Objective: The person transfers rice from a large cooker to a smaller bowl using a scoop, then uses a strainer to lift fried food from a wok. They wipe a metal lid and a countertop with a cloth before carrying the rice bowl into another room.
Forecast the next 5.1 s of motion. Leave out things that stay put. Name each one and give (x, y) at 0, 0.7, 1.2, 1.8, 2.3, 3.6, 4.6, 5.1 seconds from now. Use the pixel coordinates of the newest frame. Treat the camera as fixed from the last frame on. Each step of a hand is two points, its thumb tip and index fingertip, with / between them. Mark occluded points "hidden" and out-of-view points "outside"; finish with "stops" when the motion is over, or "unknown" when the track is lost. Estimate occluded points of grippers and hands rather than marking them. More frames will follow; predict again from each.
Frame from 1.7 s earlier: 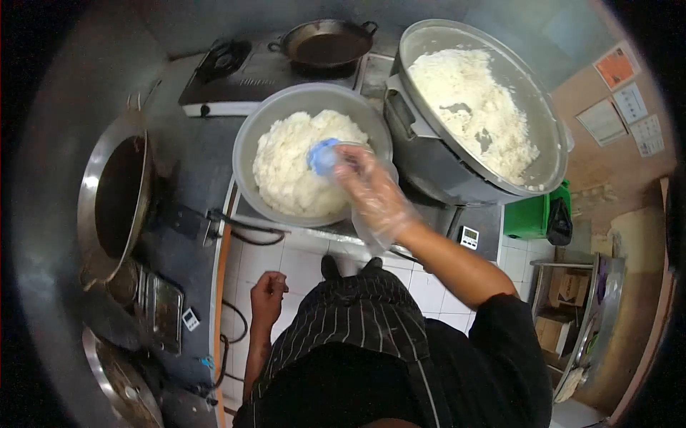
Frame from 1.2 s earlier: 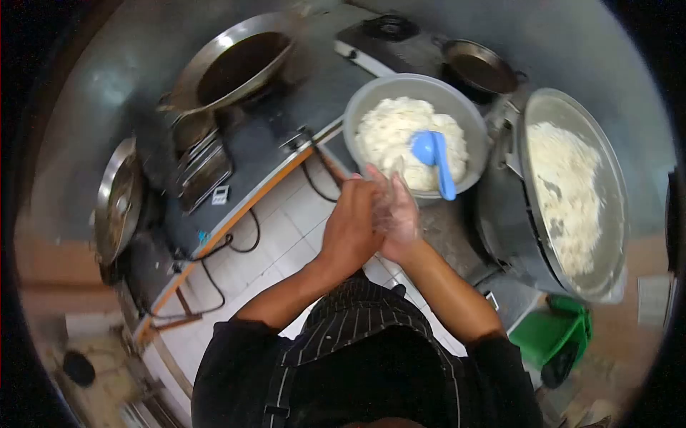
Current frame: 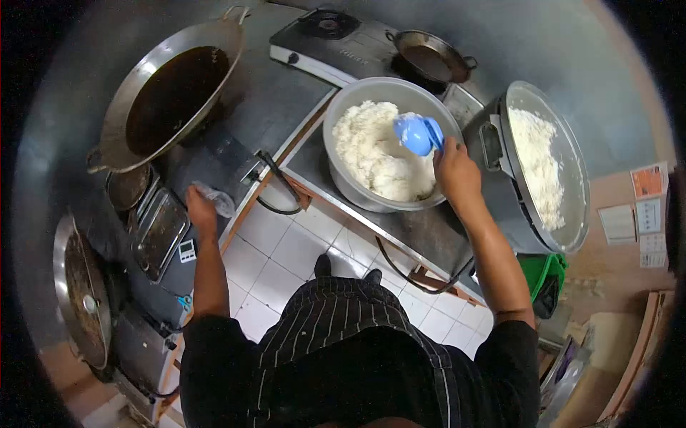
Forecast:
blue plastic rice scoop: (420, 134) (565, 153) (529, 134) (502, 155) (509, 175) (423, 136) (523, 143) (522, 168)
left hand: (205, 198)/(202, 189) (294, 156)/(291, 146) (328, 237)/(324, 234) (353, 218)/(348, 215) (342, 224)/(342, 223) (270, 261)/(273, 259) (356, 244)/(352, 235) (360, 238)/(356, 233)
right hand: (440, 157)/(449, 151) (579, 168)/(579, 170) (548, 144)/(548, 142) (525, 166)/(531, 169) (528, 179)/(535, 183) (454, 154)/(460, 147) (537, 160)/(537, 162) (530, 172)/(530, 177)

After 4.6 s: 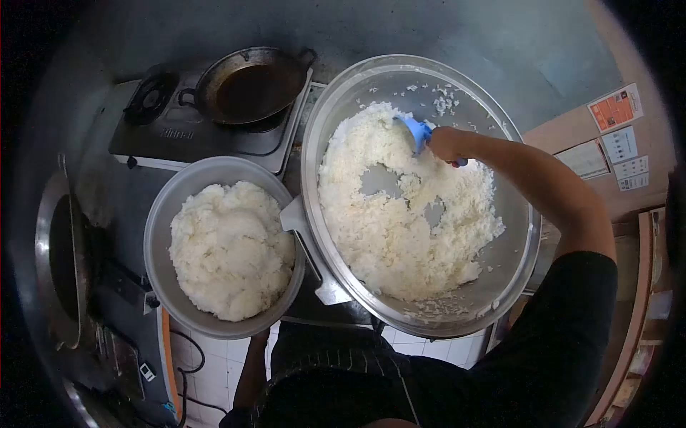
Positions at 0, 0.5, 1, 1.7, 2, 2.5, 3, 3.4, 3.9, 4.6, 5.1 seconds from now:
blue plastic rice scoop: (418, 133) (410, 190) (386, 202) (456, 258) (470, 330) (231, 291) (174, 289) (153, 290) (223, 255) (480, 150) (413, 170)
left hand: (268, 317)/(263, 308) (263, 318)/(260, 311) (259, 331)/(256, 321) (240, 354)/(243, 348) (232, 361)/(231, 353) (208, 376)/(207, 369) (215, 372)/(213, 364) (196, 354)/(199, 347) (214, 373)/(215, 367) (248, 324)/(242, 310) (263, 319)/(260, 313)
right hand: (440, 157)/(443, 158) (417, 205)/(419, 212) (398, 216)/(401, 217) (445, 252)/(471, 260) (458, 311)/(485, 331) (246, 314)/(252, 316) (178, 297)/(195, 286) (159, 304)/(171, 284) (226, 276)/(248, 251) (498, 161)/(503, 158) (435, 174)/(444, 172)

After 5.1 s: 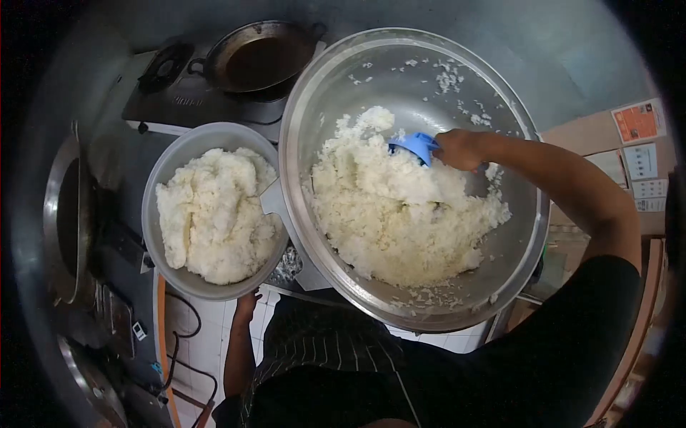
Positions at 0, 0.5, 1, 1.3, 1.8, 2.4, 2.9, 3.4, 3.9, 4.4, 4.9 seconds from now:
blue plastic rice scoop: (416, 147) (423, 155) (371, 176) (390, 211) (325, 279) (180, 214) (194, 211) (205, 222) (163, 201) (424, 202) (392, 224)
left hand: (255, 288)/(252, 282) (260, 292)/(252, 279) (258, 291)/(246, 278) (253, 300)/(247, 285) (237, 312)/(235, 302) (188, 329)/(188, 323) (191, 315)/(192, 307) (199, 319)/(200, 312) (205, 301)/(206, 292) (250, 289)/(251, 281) (256, 290)/(256, 289)
right hand: (438, 152)/(450, 152) (453, 182)/(460, 174) (389, 197)/(399, 201) (402, 211)/(406, 219) (352, 287)/(344, 309) (187, 231)/(207, 215) (198, 227)/(218, 212) (207, 235)/(230, 221) (191, 232)/(210, 191) (444, 218)/(454, 212) (414, 233)/(423, 228)

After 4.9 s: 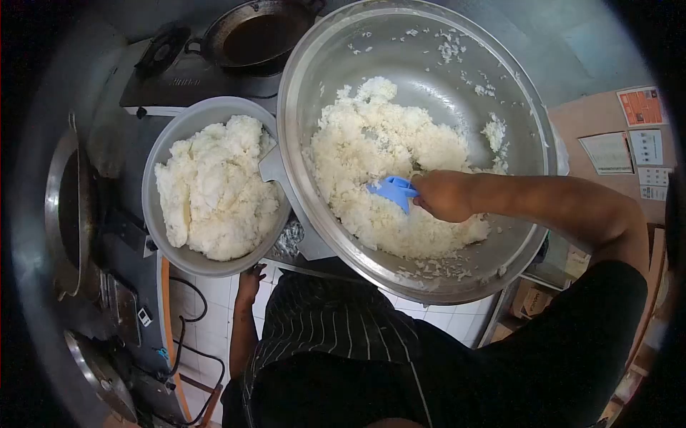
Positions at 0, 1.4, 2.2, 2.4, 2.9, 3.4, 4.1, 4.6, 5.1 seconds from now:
blue plastic rice scoop: (396, 192) (261, 289) (180, 247) (207, 258) (195, 255) (186, 257) (187, 232) (159, 222) (459, 97)
left hand: (260, 266)/(260, 265) (225, 287)/(225, 275) (199, 303)/(201, 295) (198, 299)/(200, 291) (196, 291)/(198, 283) (194, 298)/(197, 290) (196, 304)/(197, 296) (196, 304)/(195, 295) (221, 286)/(221, 276)
right hand: (419, 201)/(428, 196) (282, 323)/(275, 305) (191, 271)/(211, 267) (212, 270)/(234, 257) (199, 267)/(215, 249) (195, 256)/(203, 248) (192, 244)/(213, 234) (182, 243)/(179, 229) (505, 124)/(510, 117)

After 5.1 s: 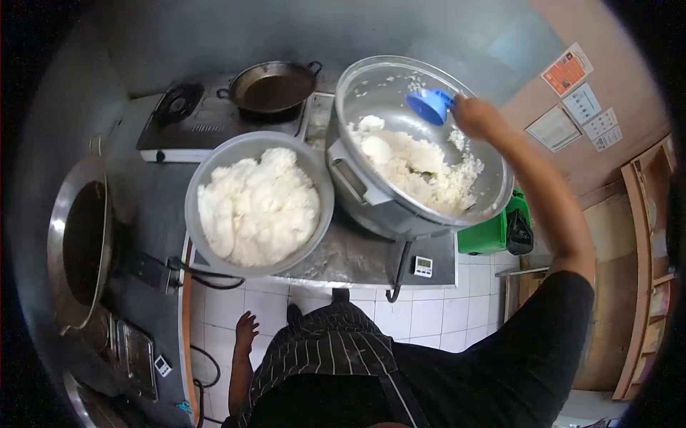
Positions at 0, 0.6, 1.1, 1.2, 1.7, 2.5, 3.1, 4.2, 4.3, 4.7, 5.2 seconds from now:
blue plastic rice scoop: (431, 105) (394, 133) (396, 168) (402, 168) (446, 163) (308, 197) (278, 198) (287, 206) (286, 206) (264, 194) (365, 93)
left hand: (251, 320)/(249, 312) (286, 281)/(279, 281) (285, 279)/(279, 278) (284, 281)/(280, 280) (275, 299)/(272, 298) (239, 353)/(238, 348) (223, 358)/(222, 352) (233, 351)/(234, 347) (232, 347)/(233, 341) (229, 357)/(228, 352) (251, 309)/(250, 301)
right hand: (459, 110)/(461, 108) (413, 136)/(416, 133) (407, 173)/(414, 176) (414, 175)/(421, 180) (454, 163)/(453, 170) (310, 201)/(310, 211) (290, 214)/(312, 197) (290, 215)/(307, 206) (291, 213)/(313, 202) (266, 202)/(279, 194) (395, 106)/(402, 97)

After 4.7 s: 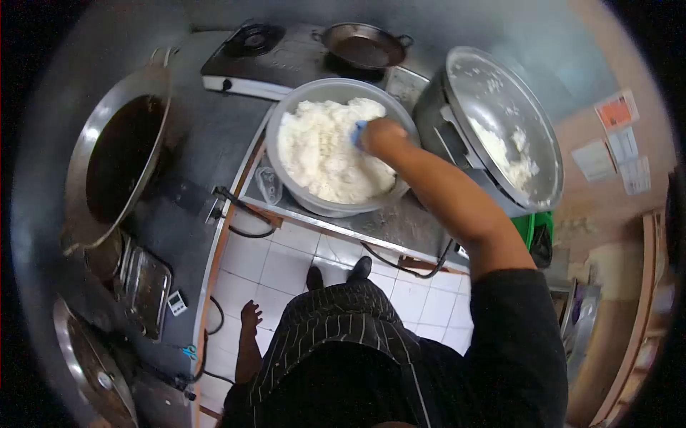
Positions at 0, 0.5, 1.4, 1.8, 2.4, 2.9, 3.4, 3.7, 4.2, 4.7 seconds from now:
blue plastic rice scoop: (359, 135) (493, 74) (499, 177) (495, 166) (480, 145) (497, 150) (550, 156) (482, 157) (409, 154) (360, 127)
left hand: (252, 304)/(251, 300) (299, 254)/(296, 247) (352, 237)/(338, 232) (350, 241)/(338, 236) (353, 243)/(343, 238) (347, 255)/(340, 246) (307, 264)/(306, 258) (226, 273)/(217, 264) (136, 426)/(114, 404) (127, 315)/(141, 309)
right hand: (361, 142)/(373, 139) (513, 92)/(515, 88) (515, 178)/(518, 180) (497, 170)/(503, 174) (489, 153)/(492, 156) (508, 163)/(510, 166) (529, 136)/(539, 144) (479, 145)/(481, 156) (409, 163)/(411, 173) (376, 131)/(397, 121)

